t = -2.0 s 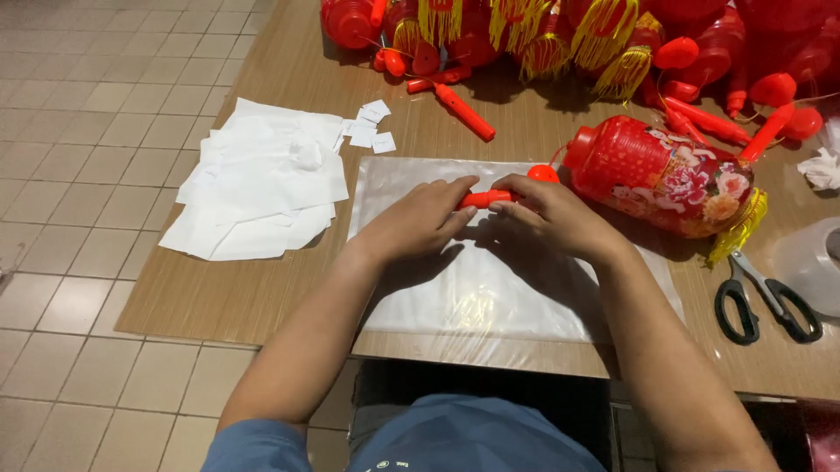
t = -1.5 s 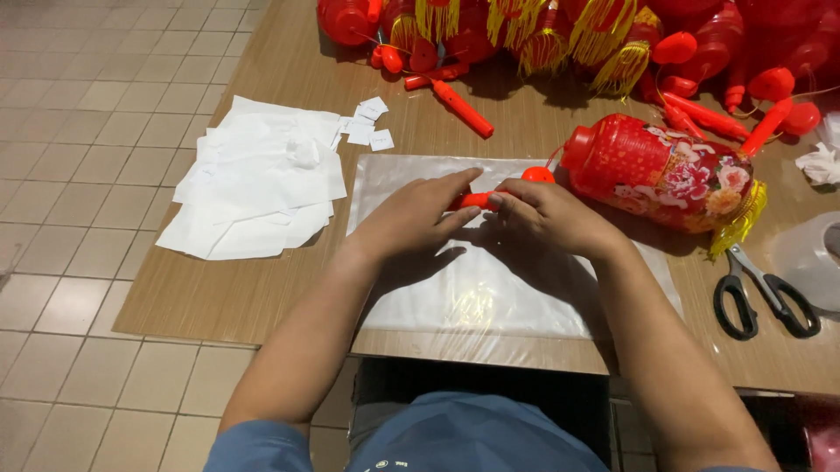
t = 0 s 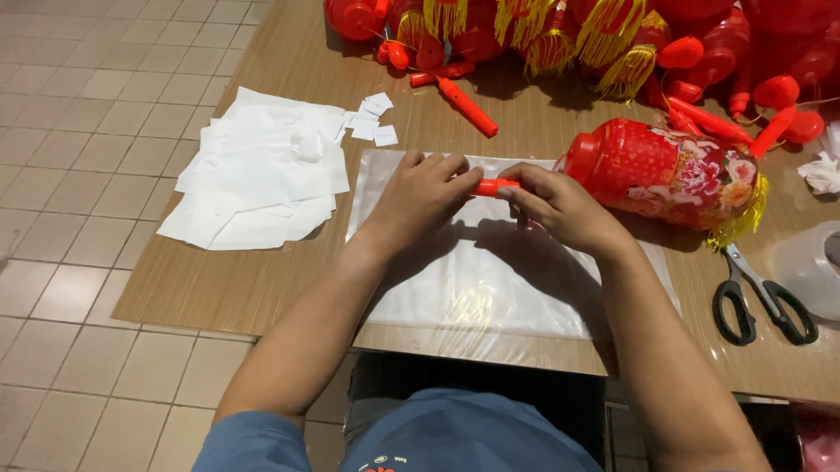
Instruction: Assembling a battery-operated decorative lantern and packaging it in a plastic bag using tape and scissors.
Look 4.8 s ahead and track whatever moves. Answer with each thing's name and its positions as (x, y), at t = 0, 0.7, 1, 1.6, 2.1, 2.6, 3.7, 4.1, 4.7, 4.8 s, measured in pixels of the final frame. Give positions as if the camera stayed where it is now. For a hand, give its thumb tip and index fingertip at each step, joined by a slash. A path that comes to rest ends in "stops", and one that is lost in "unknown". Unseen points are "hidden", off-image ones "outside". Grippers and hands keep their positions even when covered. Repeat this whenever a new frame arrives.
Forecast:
red floral lantern with gold tassel: (660, 173) (660, 173) (660, 173) (660, 173) (660, 173) (660, 173) (668, 138) (600, 148) (545, 132) (546, 131)
red tubular battery handle: (486, 187) (483, 188) (483, 190) (491, 194) (495, 200) (488, 199) (484, 181) (450, 147) (414, 143) (414, 144)
red handle cap with cord: (513, 187) (511, 187) (524, 187) (526, 193) (527, 199) (532, 185) (516, 162) (470, 110) (427, 84) (426, 83)
left hand: (467, 190)/(480, 174) (483, 196)/(476, 180) (483, 206)/(480, 185) (488, 199)/(483, 185) (495, 207)/(488, 192) (494, 217)/(492, 194) (483, 191)/(485, 192) (448, 151)/(457, 157) (411, 126)/(432, 134) (409, 127)/(432, 136)
right hand: (505, 192)/(492, 187) (514, 181)/(497, 193) (509, 205)/(500, 180) (515, 194)/(507, 212) (512, 210)/(504, 207) (516, 206)/(511, 179) (614, 112)/(588, 125) (676, 104)/(648, 118) (665, 104)/(634, 123) (662, 104)/(633, 123)

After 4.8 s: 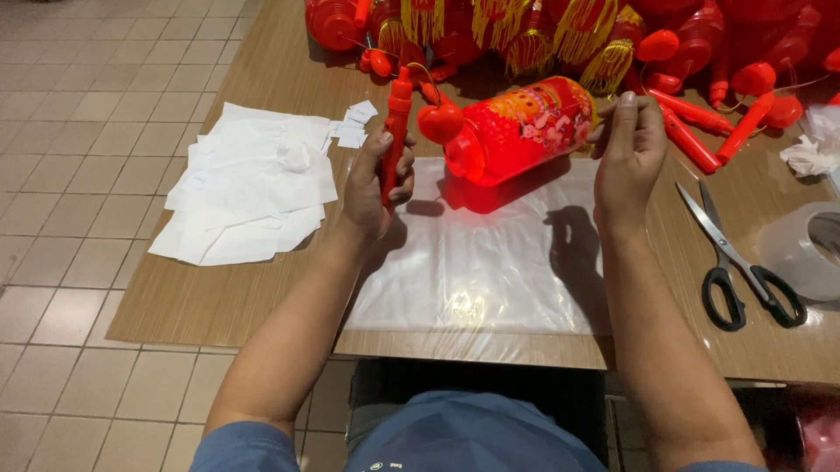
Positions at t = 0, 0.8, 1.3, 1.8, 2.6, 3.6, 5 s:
red floral lantern with gold tassel: (522, 128) (517, 129) (502, 122) (488, 142) (492, 172) (491, 164) (469, 144)
red tubular battery handle: (394, 148) (384, 149) (381, 147) (378, 141) (380, 140) (362, 128) hidden
red handle cap with cord: (402, 88) (384, 87) (378, 84) (365, 99) (364, 95) (345, 88) hidden
left hand: (387, 132)/(411, 139) (357, 125)/(402, 132) (361, 124)/(397, 128) (395, 141)/(386, 135) (400, 137)/(394, 126) (402, 138)/(380, 112) (386, 121)/(400, 123)
right hand: (633, 96)/(607, 117) (620, 98)/(601, 115) (596, 105)/(601, 101) (602, 108)/(577, 129) (585, 115)/(548, 128) (600, 111)/(582, 118) (547, 148)/(572, 130)

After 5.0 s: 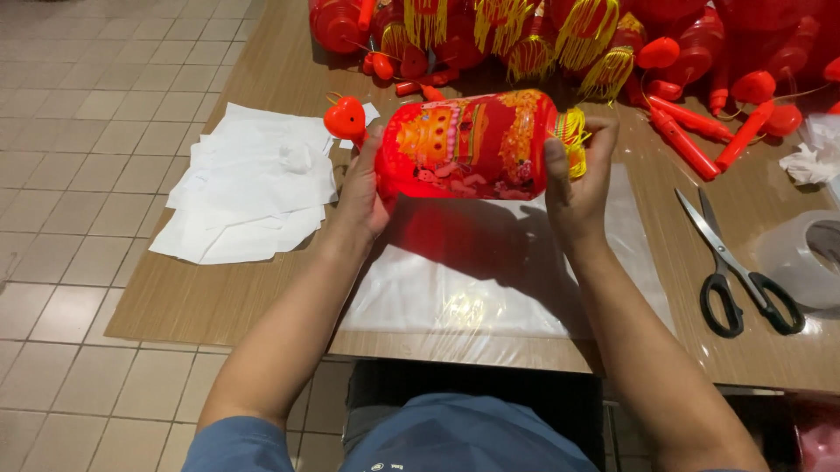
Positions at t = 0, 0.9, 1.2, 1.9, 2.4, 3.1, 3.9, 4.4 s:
red floral lantern with gold tassel: (469, 147) (458, 211) (473, 170) (432, 138) (421, 147) (439, 165) (470, 165) (479, 179)
red tubular battery handle: hidden hidden (382, 151) (331, 132) hidden hidden (399, 183) (426, 196)
red handle cap with cord: hidden hidden hidden (278, 85) hidden hidden (394, 124) (406, 133)
left hand: (387, 123)/(401, 125) (426, 165)/(428, 163) (395, 150)/(388, 146) (339, 112)/(313, 103) (373, 111)/(363, 98) (396, 123)/(391, 120) (444, 218)/(412, 132) (475, 208)/(428, 172)
right hand: (547, 151)/(571, 134) (440, 278)/(480, 177) (466, 214)/(540, 139) (475, 203)/(502, 138) (462, 204)/(496, 144) (496, 173)/(498, 147) (465, 240)/(493, 138) (473, 231)/(512, 129)

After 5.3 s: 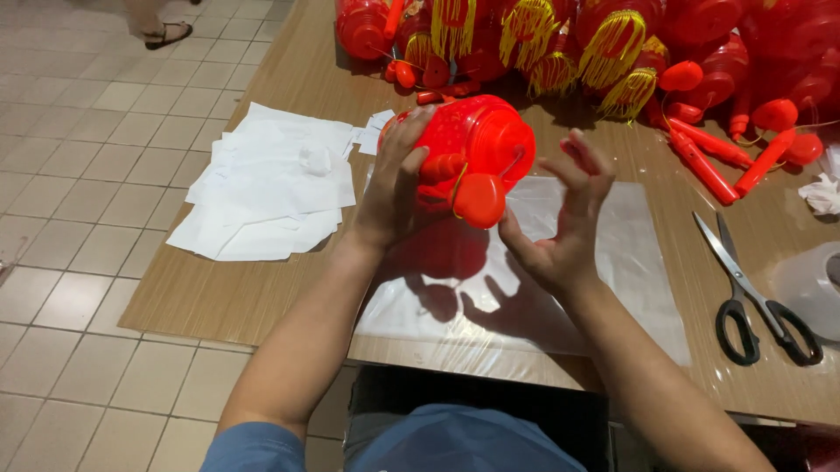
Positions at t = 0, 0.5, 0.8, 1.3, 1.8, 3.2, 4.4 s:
red floral lantern with gold tassel: (459, 148) (459, 147) (482, 157) (499, 163) (489, 156) (558, 207) (574, 189)
red tubular battery handle: (433, 170) (443, 192) (444, 205) (436, 186) (432, 193) (422, 181) (448, 191)
red handle cap with cord: (453, 164) (473, 196) (474, 215) hidden hidden (438, 127) (461, 152)
left hand: (473, 197)/(437, 150) (480, 206)/(444, 161) (481, 216)/(440, 158) (486, 220)/(441, 156) (484, 223)/(434, 156) (421, 149)/(447, 159) (449, 167)/(474, 158)
right hand: (493, 210)/(539, 163) (485, 216)/(560, 144) (477, 236)/(544, 146) (492, 228)/(542, 156) (494, 224)/(551, 152) (570, 180)/(558, 172) (590, 155)/(610, 147)

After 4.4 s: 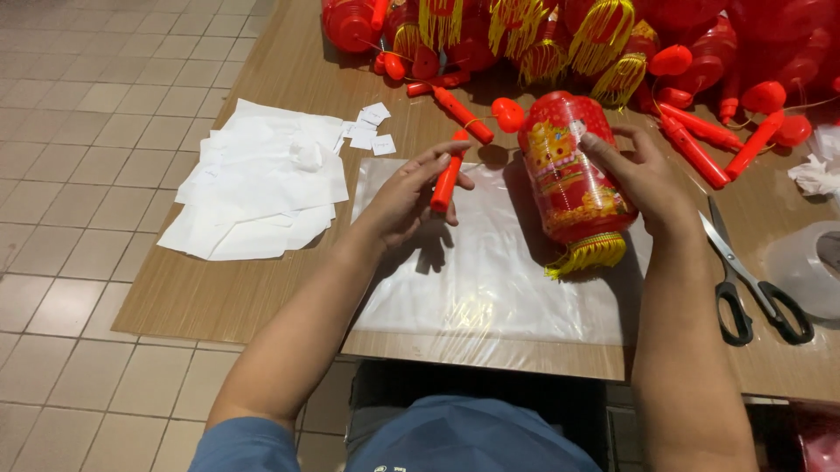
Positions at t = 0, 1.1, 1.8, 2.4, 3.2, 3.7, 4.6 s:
red floral lantern with gold tassel: (574, 173) (554, 160) stops
red tubular battery handle: (446, 180) (488, 195) (468, 171) (473, 206) (469, 205) (467, 212) (484, 205)
red handle cap with cord: (458, 140) hidden (454, 127) (484, 160) (455, 167) stops
left hand: (446, 155)/(471, 146) (473, 180)/(494, 168) (468, 166)/(430, 108) (477, 199)/(483, 154) (479, 192)/(489, 158) (442, 149)/(481, 150) (459, 164)/(489, 156)
right hand: (588, 138)/(607, 131) (486, 209)/(483, 179) (469, 226)/(483, 209) (458, 228)/(446, 212) (453, 234)/(469, 217) (455, 226)/(445, 206) (476, 210)/(470, 230)

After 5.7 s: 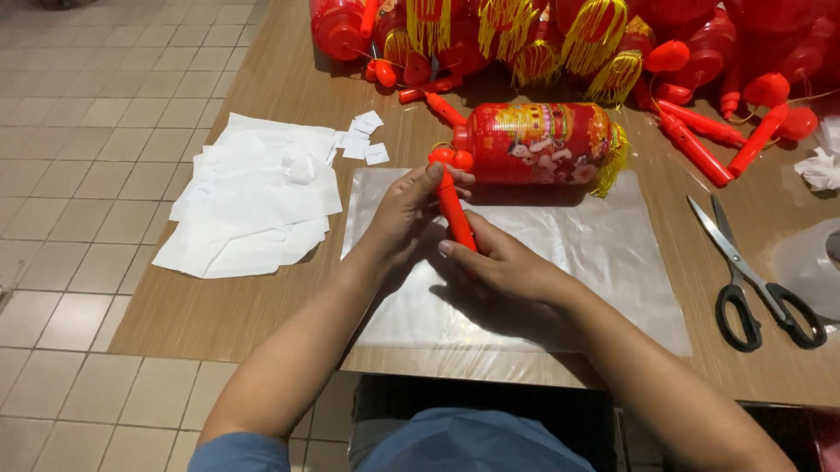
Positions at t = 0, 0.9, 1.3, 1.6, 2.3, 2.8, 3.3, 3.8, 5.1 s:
red tubular battery handle: (455, 216) (460, 221) (465, 214) (471, 217) (460, 199) (464, 203) (467, 211) (507, 173) (514, 176)
red handle cap with cord: (441, 168) (436, 166) (435, 167) (436, 167) (432, 159) (432, 164) (408, 154) (453, 222) hidden
silver-tipped battery: hidden hidden hidden hidden hidden hidden (444, 186) (487, 152) (465, 204)
left hand: (440, 162)/(460, 170) (443, 157)/(455, 169) (450, 164)/(460, 173) (446, 155)/(463, 169) (446, 158)/(454, 168) (446, 157)/(453, 168) (418, 145)/(426, 165) (466, 235)/(456, 222) (425, 168)/(494, 195)
right hand: (444, 234)/(444, 233) (447, 220)/(430, 221) (451, 227)/(471, 219) (469, 198)/(454, 226) (462, 206)/(453, 210) (454, 217)/(464, 208) (460, 227)/(480, 220) (500, 187)/(503, 165) (515, 190)/(509, 165)

